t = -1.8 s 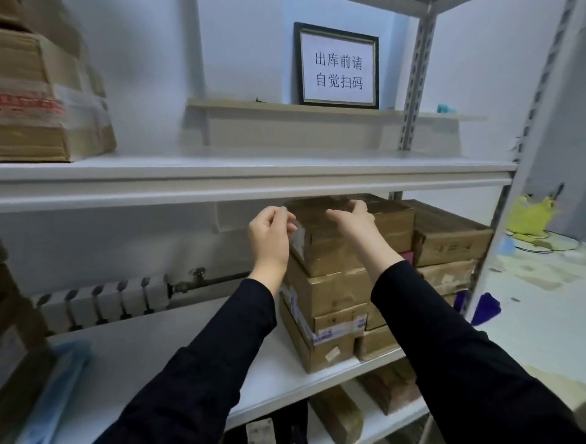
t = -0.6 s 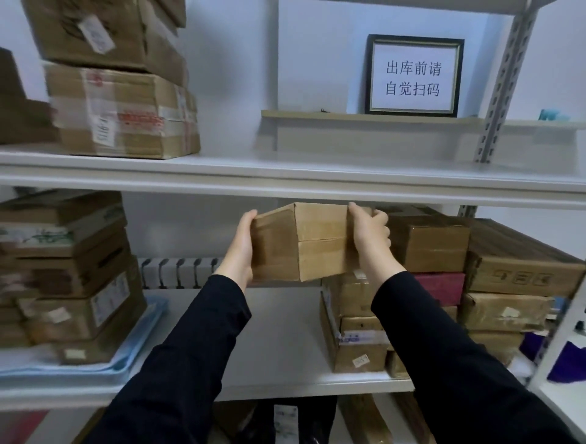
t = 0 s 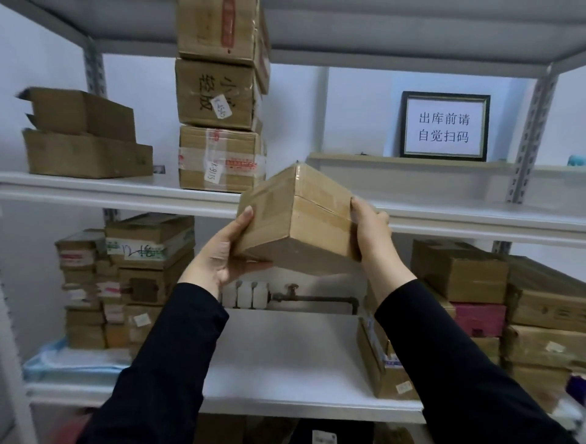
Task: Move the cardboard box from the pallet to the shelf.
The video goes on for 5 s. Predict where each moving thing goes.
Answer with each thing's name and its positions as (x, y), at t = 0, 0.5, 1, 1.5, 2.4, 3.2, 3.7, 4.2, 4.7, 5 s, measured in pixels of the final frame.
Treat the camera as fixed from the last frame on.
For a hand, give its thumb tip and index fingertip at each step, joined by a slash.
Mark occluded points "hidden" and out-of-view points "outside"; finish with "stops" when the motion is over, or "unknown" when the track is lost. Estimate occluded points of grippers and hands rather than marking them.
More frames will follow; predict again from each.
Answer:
plain brown taped cardboard box: (300, 218) (278, 142) (295, 170) (297, 172) (291, 173) stops
cardboard box with printed barcode: (377, 311) (377, 311) (377, 311) (377, 311) (377, 311) (409, 306) (410, 306) (376, 281) (349, 224) (338, 168)
left hand: (262, 210)/(268, 220) (210, 155)/(236, 161) (291, 154)/(252, 165) (262, 188)/(256, 178) (283, 212)/(276, 206) (395, 298)/(385, 302) (401, 296)/(389, 309) (344, 257)/(339, 275) (320, 215)/(324, 223) (281, 167)/(296, 172)
right hand: (350, 190)/(363, 210) (349, 150)/(357, 138) (315, 185)/(327, 163) (324, 200)/(324, 177) (325, 223)/(324, 217) (417, 285)/(427, 279) (434, 298)/(441, 300) (415, 252)/(420, 263) (404, 201)/(379, 219) (399, 156)/(380, 172)

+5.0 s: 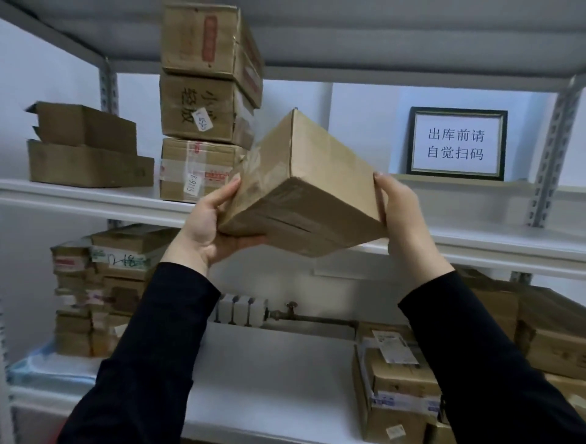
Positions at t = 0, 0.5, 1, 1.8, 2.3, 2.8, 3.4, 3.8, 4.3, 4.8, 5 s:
cardboard box with printed barcode: (302, 183) (296, 110) (282, 129) (274, 132) (279, 133) stops
cardboard box with blue-and-white tape: (396, 371) (396, 371) (396, 371) (396, 371) (396, 371) (396, 371) (396, 365) (389, 365) (357, 335) (328, 282) (320, 262)
left hand: (242, 180)/(258, 186) (261, 103)/(254, 79) (244, 119)/(239, 122) (239, 151)/(230, 150) (306, 200)/(317, 196) (356, 295)/(363, 296) (393, 364)/(390, 373) (379, 355)/(382, 375) (324, 312)/(329, 336) (303, 277)/(301, 278) (281, 252)/(286, 247)
right hand: (370, 172)/(357, 189) (399, 121)/(388, 107) (320, 146)/(312, 134) (317, 146)/(316, 154) (339, 219)/(331, 227) (391, 307)/(390, 311) (409, 350)/(429, 356) (416, 347)/(422, 355) (406, 301)/(422, 312) (384, 263)/(394, 286) (385, 247)/(377, 263)

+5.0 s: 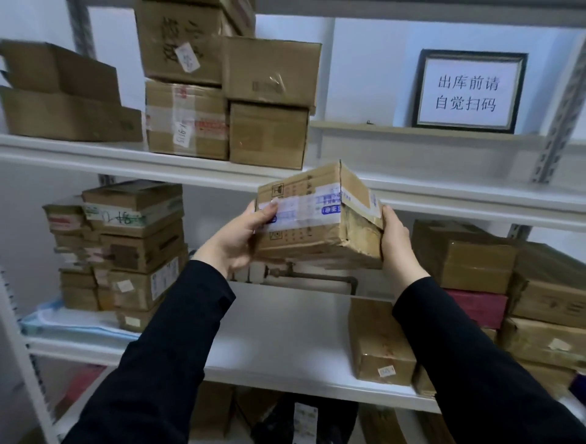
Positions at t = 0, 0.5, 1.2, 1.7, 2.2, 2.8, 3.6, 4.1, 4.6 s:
cardboard box with blue-and-white tape: (319, 216) (308, 159) outside outside outside (289, 13) stops
left hand: (278, 204)/(283, 200) (223, 140)/(256, 151) outside outside (235, 23)/(238, 25) (242, 32)/(226, 27) (239, 88)/(227, 80) (287, 172)/(294, 167) (356, 272)/(363, 275)
right hand: (386, 200)/(377, 218) (416, 155)/(404, 171) outside outside (306, 2)/(321, 3) (325, 19)/(343, 33) (315, 91)/(322, 94) (323, 182)/(316, 189) (366, 284)/(369, 291)

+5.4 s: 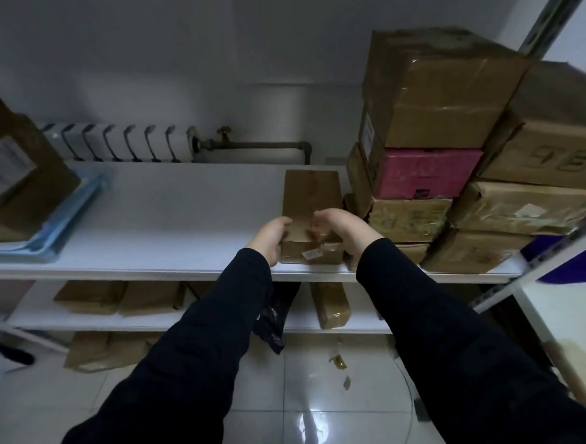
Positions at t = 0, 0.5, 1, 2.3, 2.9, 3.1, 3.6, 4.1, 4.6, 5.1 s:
cardboard box labeled 6-5297: (311, 217) (291, 211) (211, 157) hidden hidden hidden hidden hidden hidden hidden
left hand: (293, 223)/(298, 230) (256, 195)/(252, 201) (104, 144)/(113, 170) unknown
right hand: (317, 212)/(324, 219) (298, 169)/(315, 179) (296, 96)/(330, 123) unknown

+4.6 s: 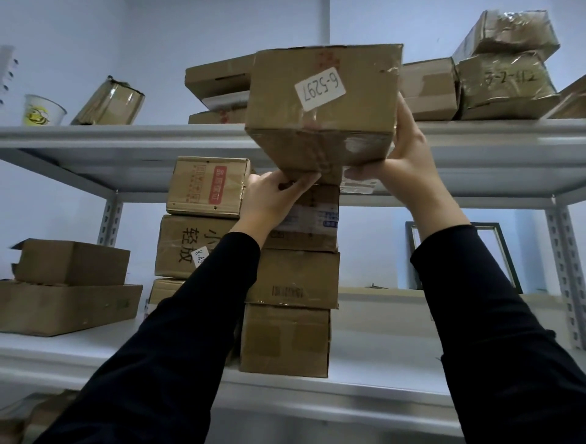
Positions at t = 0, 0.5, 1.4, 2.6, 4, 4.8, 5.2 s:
cardboard box with blue-and-white tape: (304, 222) (304, 222) (304, 222) (304, 222) (296, 219) stops
cardboard box labeled 6-5297: (323, 110) (309, 125) (310, 151) (297, 168) (319, 163) stops
left hand: (316, 172)/(302, 191) (318, 180)/(292, 176) (277, 147)/(290, 151) (270, 176)/(256, 177) (260, 219)/(254, 211) (259, 290)/(240, 274) (325, 350)/(332, 344)
right hand: (345, 174)/(376, 91) (349, 183)/(358, 103) (346, 170)/(322, 166) (301, 217)/(318, 192) (308, 240)/(320, 220) (322, 289)/(348, 278) (363, 363)/(358, 372)

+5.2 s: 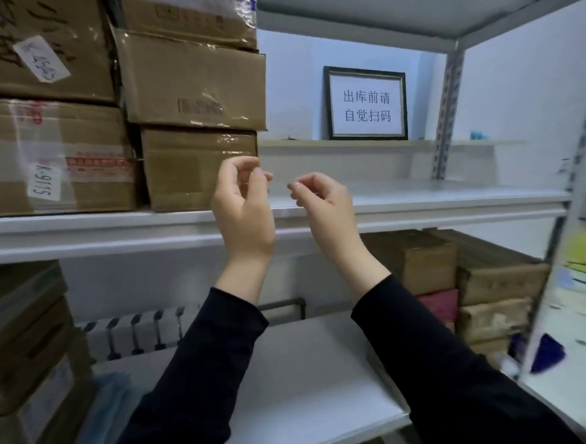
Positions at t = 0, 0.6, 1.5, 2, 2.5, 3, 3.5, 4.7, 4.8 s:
brown cardboard box with clear tape: (412, 262) (412, 262) (412, 264) (401, 292) (408, 304) (368, 198) (343, 175) (344, 169) (344, 169)
left hand: (256, 169)/(263, 161) (402, 249)/(413, 252) (400, 236)/(408, 252) (381, 241)/(368, 276) (422, 303)/(350, 273) (346, 181)/(304, 187) (312, 186)/(275, 174) (360, 247)/(353, 240) (376, 261)/(383, 260)
right hand: (294, 183)/(289, 192) (417, 249)/(413, 242) (447, 231)/(445, 235) (440, 235)/(441, 240) (482, 189)/(470, 195) (432, 203)/(419, 145) (378, 188)/(382, 159) (403, 253)/(391, 245) (412, 268)/(399, 260)

